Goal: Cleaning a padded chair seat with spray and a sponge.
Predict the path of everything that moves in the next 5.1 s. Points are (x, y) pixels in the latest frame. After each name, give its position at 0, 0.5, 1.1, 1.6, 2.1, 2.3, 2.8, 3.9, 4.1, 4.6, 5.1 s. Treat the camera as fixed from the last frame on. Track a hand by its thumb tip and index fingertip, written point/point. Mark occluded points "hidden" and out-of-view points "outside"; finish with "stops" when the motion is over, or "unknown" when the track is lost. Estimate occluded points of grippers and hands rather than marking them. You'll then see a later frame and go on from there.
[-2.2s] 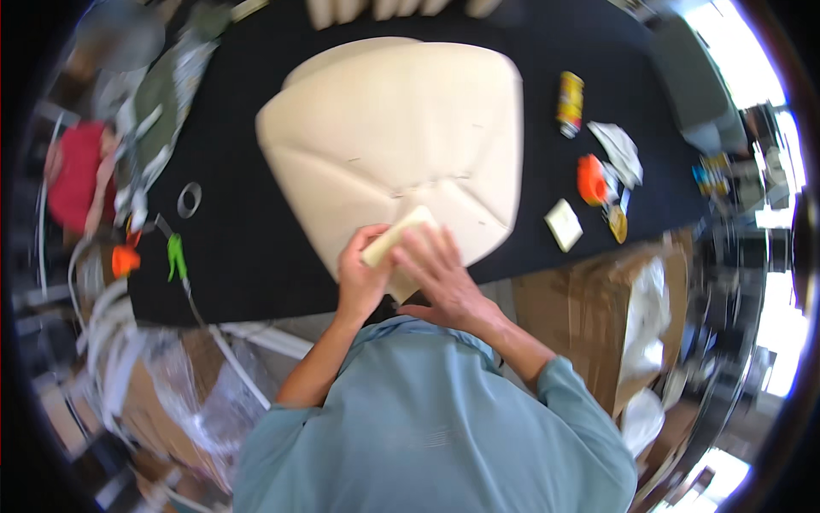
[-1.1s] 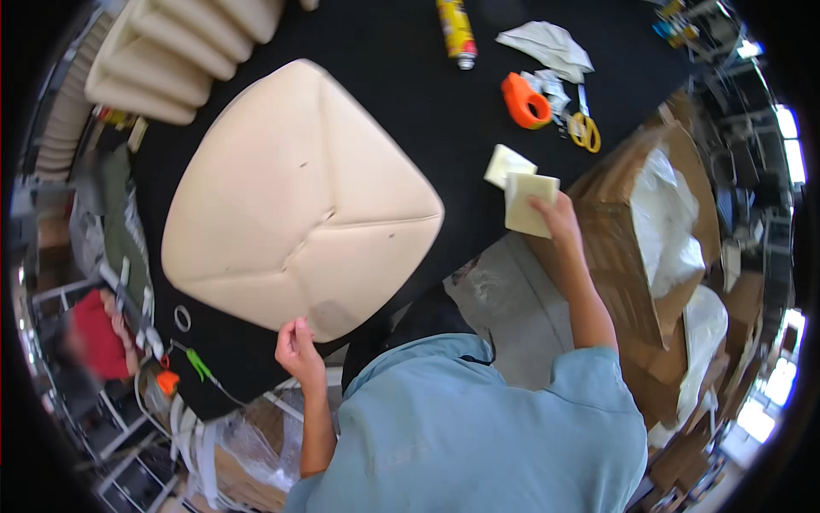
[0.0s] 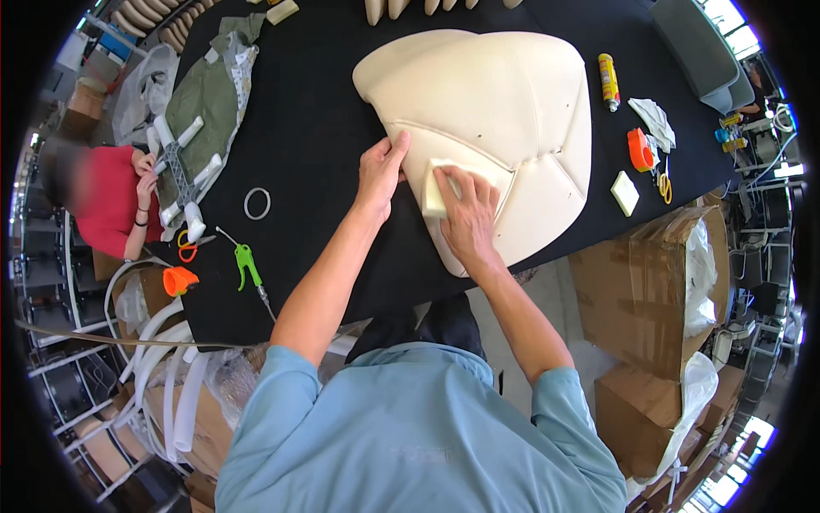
pale yellow sponge: (446, 189) (456, 201) (452, 187) (482, 211) (451, 160) (450, 254) (460, 229) (417, 132) (461, 280) (517, 298) (522, 293)
left hand: (404, 132)/(414, 143) (413, 135)/(421, 145) (409, 131)/(420, 142) (409, 132)/(416, 145) (379, 194)/(392, 199) (375, 237)/(386, 241) (366, 243)/(376, 243) (390, 249)/(399, 252) (401, 225)/(399, 220) (438, 176)/(420, 166) (436, 177)/(419, 166)
right hand: (453, 216)/(439, 176) (461, 219)/(450, 184) (458, 210)/(444, 171) (488, 233)/(472, 193) (450, 198)/(434, 156) (455, 253)/(429, 232) (473, 229)/(450, 207) (427, 147)/(389, 116) (470, 293)/(446, 277) (516, 304)/(520, 288) (522, 298)/(525, 283)

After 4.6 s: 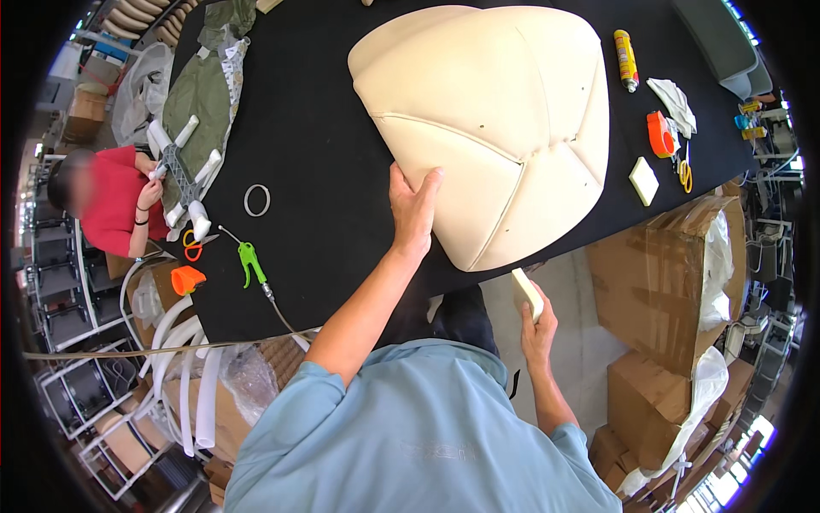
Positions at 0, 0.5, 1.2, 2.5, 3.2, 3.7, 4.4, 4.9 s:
pale yellow sponge: (527, 294) (532, 289) (532, 287) (412, 178) (499, 243) (493, 181) (580, 233) (601, 174)
left hand: (439, 168)/(421, 155) (437, 169)/(419, 155) (436, 171)/(419, 158) (353, 220)/(397, 212) (377, 245)/(399, 247) (408, 232)/(416, 230) (426, 198)/(423, 184) (397, 206)/(402, 200)
right hand: (525, 301)/(530, 283) (531, 295)/(536, 278) (532, 292)/(535, 276) (420, 186)/(392, 166) (503, 257)/(486, 237) (488, 209)/(473, 182) (581, 252)/(584, 226) (580, 185)/(594, 164)

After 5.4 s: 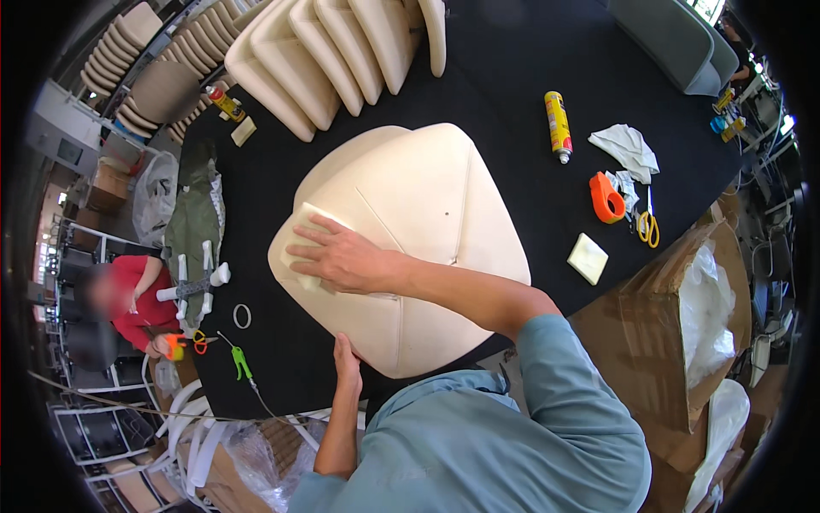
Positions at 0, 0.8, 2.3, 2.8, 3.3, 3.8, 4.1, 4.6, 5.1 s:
cream padded chair seat: (402, 249) (397, 246) (401, 242) (322, 293) (319, 292) (321, 290) (312, 293) (290, 300) (289, 303)
pale yellow sponge: (315, 244) (281, 277) (538, 189) (532, 193) stops
left hand: (337, 333)/(346, 324) (357, 332)/(366, 325) (346, 302)/(338, 297) (267, 302)/(260, 293) (276, 324)/(260, 312) (272, 328)/(254, 311) (266, 325)/(248, 309) (256, 317)/(242, 301) (256, 314)/(245, 298)
right hand: (328, 261)/(298, 248) (299, 290)/(292, 285) (513, 170)/(505, 174) (426, 278)/(425, 272) (417, 289)/(430, 272) (422, 288)/(443, 270) (399, 286)/(420, 264) (312, 301)/(338, 259) (302, 303)/(322, 266)

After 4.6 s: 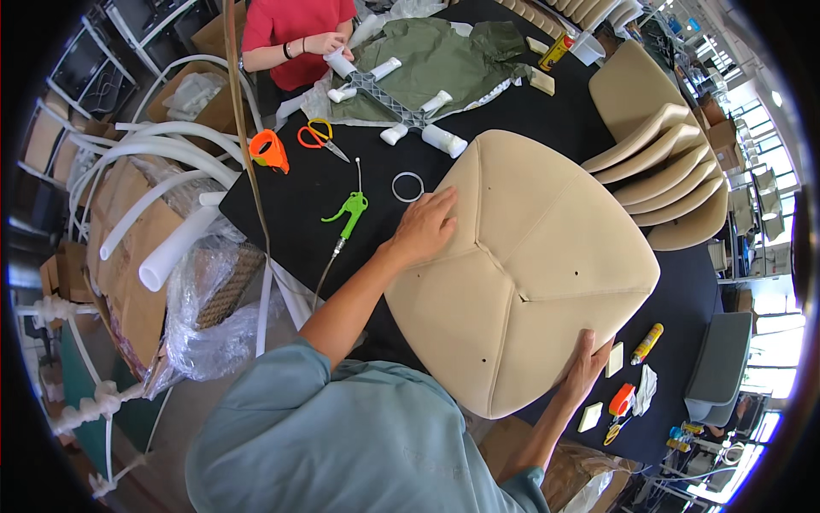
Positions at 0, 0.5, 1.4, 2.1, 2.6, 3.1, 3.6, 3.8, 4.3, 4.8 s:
cream padded chair seat: (520, 269) (521, 273) (512, 290) (516, 302) (573, 303) (653, 287) (585, 192) (591, 222) (600, 221) (610, 234)
pale yellow sponge: (615, 359) (615, 359) (615, 359) (615, 359) (615, 359) (615, 359) (614, 350) (597, 353) (614, 421) (585, 410)
left hand: (451, 222)/(452, 193) (447, 216)/(449, 191) (478, 208)/(472, 183) (534, 151)/(518, 159) (547, 115)/(541, 122) (505, 233)/(492, 181) (484, 291)/(447, 207) (486, 355)/(459, 267) (507, 324)/(472, 241) (515, 312)/(488, 242)
right hand: (591, 328)/(602, 315) (587, 322)/(598, 310) (563, 370)/(540, 357) (616, 336)/(597, 327) (676, 351)/(650, 337) (673, 355)/(657, 344) (606, 349)/(621, 345) (588, 360)/(607, 351) (611, 419)/(618, 419) (577, 417)/(588, 408)

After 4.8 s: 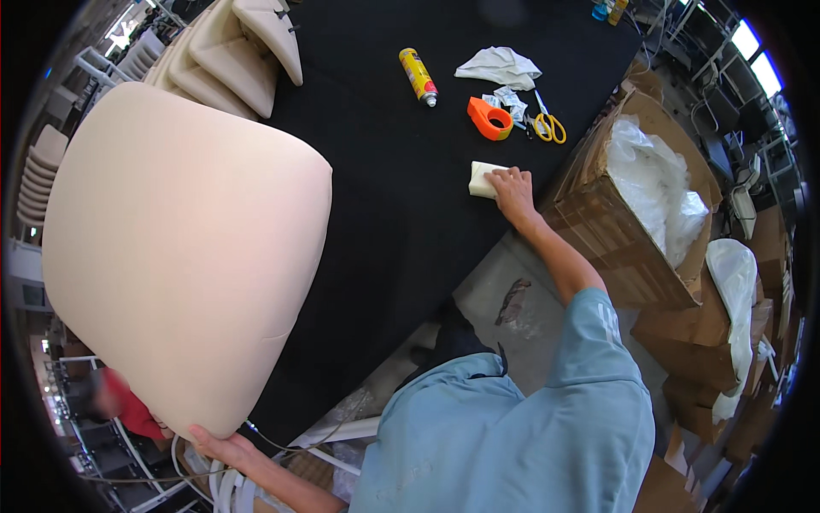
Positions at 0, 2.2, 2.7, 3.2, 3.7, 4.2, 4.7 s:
cream padded chair seat: (187, 251) (159, 296) (166, 279) (172, 274) (169, 280) (156, 299) (170, 298)
pale yellow sponge: (489, 180) (220, 380) (90, 327) (198, 345) (238, 424) (197, 428) (282, 182)
left hand: (186, 427)/(179, 406) (287, 410)/(257, 392) (279, 402)/(258, 390) (274, 416)/(252, 400) (292, 426)/(258, 404) (277, 397)/(231, 378) (284, 414)/(251, 392)
right hand: (499, 190)/(488, 174) (205, 340)/(177, 356) (118, 299)/(89, 317) (232, 332)/(190, 340) (251, 410)/(223, 424) (213, 411)/(199, 429) (320, 197)/(264, 186)

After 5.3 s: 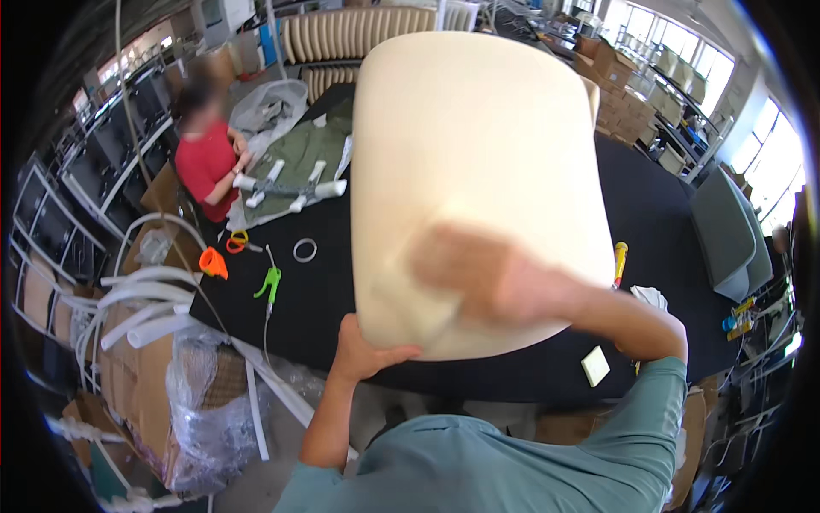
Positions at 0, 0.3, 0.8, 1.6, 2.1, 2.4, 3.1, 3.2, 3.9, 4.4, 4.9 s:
cream padded chair seat: (477, 195) (464, 201) (454, 194) (464, 200) (448, 195) (459, 193) (463, 196) (471, 194) (430, 185) (379, 183) (441, 190)
pale yellow sponge: (425, 285) (462, 54) (496, 274) (472, 39) (584, 216) (591, 199) (441, 334) (528, 288) (606, 295) (618, 361) (617, 302)
left hand: (419, 347)/(403, 316) (394, 355)/(376, 325) (368, 349)/(350, 313) (378, 364)/(358, 328) (338, 340)/(314, 280) (351, 334)/(327, 280) (367, 323)/(347, 275) (371, 315)/(351, 269) (303, 298)/(286, 252) (250, 298)/(245, 261) (334, 325)/(308, 288)
right hand: (457, 278)/(429, 253) (483, 76)/(459, 39) (515, 303)/(487, 273) (494, 58)/(469, 30) (590, 232)/(584, 205) (592, 218)/(588, 193) (454, 356)/(439, 338) (538, 304)/(538, 277) (606, 314)/(614, 295) (600, 377)/(607, 380) (614, 316)/(627, 311)

